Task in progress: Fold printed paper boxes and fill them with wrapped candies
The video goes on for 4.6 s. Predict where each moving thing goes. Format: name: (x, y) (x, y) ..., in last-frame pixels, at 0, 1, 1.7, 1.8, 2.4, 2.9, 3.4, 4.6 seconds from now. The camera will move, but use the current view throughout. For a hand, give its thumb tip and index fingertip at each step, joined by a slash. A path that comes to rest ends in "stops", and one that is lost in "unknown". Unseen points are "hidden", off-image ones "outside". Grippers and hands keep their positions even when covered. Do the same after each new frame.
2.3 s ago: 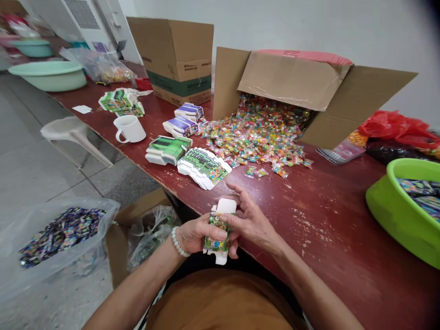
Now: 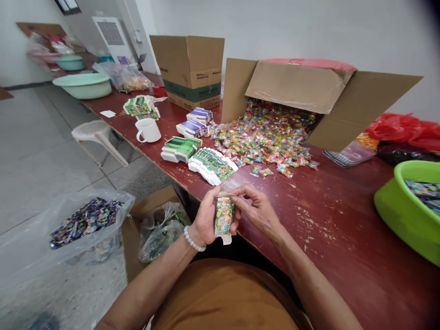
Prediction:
green printed paper box: (223, 217) (224, 217) (222, 219) (224, 220) (224, 221) (221, 223) (232, 210) (237, 209)
colorful candy in clear wrapper: (267, 172) (267, 172) (267, 172) (267, 172) (267, 172) (267, 172) (267, 172) (250, 193)
left hand: (221, 186)/(244, 198) (225, 191)/(233, 196) (221, 190)/(233, 193) (223, 192)/(234, 193) (222, 193)/(245, 206) (223, 192)/(239, 190) (236, 199)/(233, 184) (241, 211)/(244, 206)
right hand: (231, 197)/(229, 198) (236, 200)/(235, 203) (235, 202)/(229, 206) (234, 201)/(230, 206) (229, 196)/(230, 202) (227, 207)/(228, 210) (247, 179)/(244, 177) (249, 184)/(253, 182)

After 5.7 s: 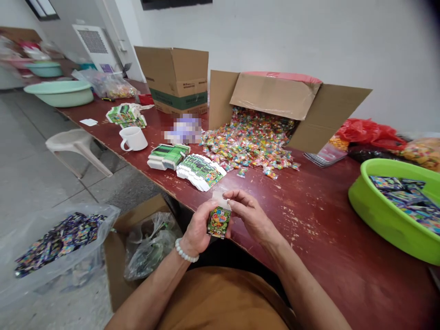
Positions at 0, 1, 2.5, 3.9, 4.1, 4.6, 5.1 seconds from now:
green printed paper box: (219, 221) (214, 222) (210, 225) (208, 225) (207, 223) (209, 226) (209, 229)
left hand: (219, 202)/(227, 209) (209, 199)/(221, 201) (210, 200)/(219, 197) (208, 202)/(218, 198) (206, 208)/(214, 201) (207, 209)/(213, 207) (202, 213)/(218, 204)
right hand: (226, 203)/(225, 199) (225, 215)/(221, 210) (216, 211)/(216, 198) (211, 215)/(212, 197) (210, 219)/(212, 209) (216, 221)/(213, 215) (211, 224)/(210, 212)

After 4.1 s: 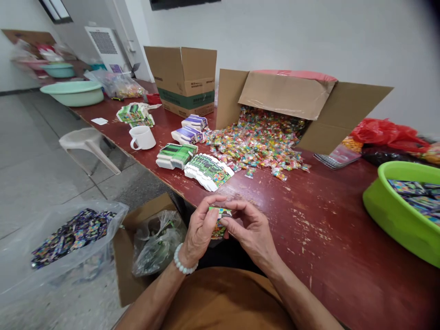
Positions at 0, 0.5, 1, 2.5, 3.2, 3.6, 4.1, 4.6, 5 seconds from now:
left hand: (218, 209)/(225, 201) (219, 209)/(224, 207) (215, 213)/(230, 204) (214, 206)/(227, 200) (212, 201)/(226, 201) (213, 202)/(227, 200) (212, 201)/(226, 198) (219, 207)/(228, 203) (223, 213)/(230, 205)
right hand: (223, 220)/(224, 209) (228, 221)/(226, 216) (225, 225)/(224, 212) (221, 224)/(223, 211) (226, 219)/(231, 211) (226, 219)/(225, 218) (225, 215)/(222, 214) (224, 220)/(225, 214) (231, 216)/(233, 223)

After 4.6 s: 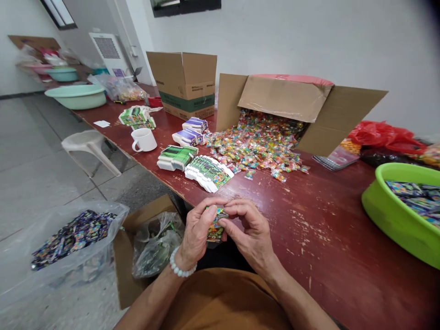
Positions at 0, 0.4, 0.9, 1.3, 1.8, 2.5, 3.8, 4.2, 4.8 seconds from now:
green printed paper box: (217, 225) (220, 227) (223, 230) (217, 223) (213, 215) (222, 220) (244, 224) (252, 217) (283, 195)
left hand: (218, 207)/(227, 204) (222, 213)/(229, 205) (227, 216)/(233, 204) (220, 207)/(227, 202) (202, 193)/(222, 193) (213, 206)/(229, 196) (255, 246)/(255, 205) (250, 232)/(257, 196) unknown
right hand: (224, 220)/(224, 214) (230, 215)/(232, 222) (227, 220)/(233, 225) (225, 214)/(223, 216) (225, 212)/(229, 192) (226, 222)/(227, 205) (253, 221)/(241, 209) (265, 209)/(258, 210) (295, 198)/(281, 197)

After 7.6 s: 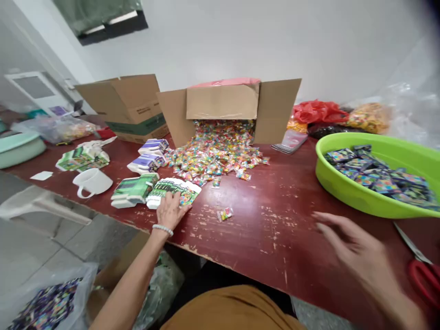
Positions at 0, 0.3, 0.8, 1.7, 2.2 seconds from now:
green printed paper box: (182, 192) (183, 198) (186, 202) (181, 243) (192, 238)
left hand: (189, 204)/(181, 195) (186, 203)/(180, 194) (179, 199)/(176, 202) (187, 256)/(198, 249) (196, 239)/(186, 221)

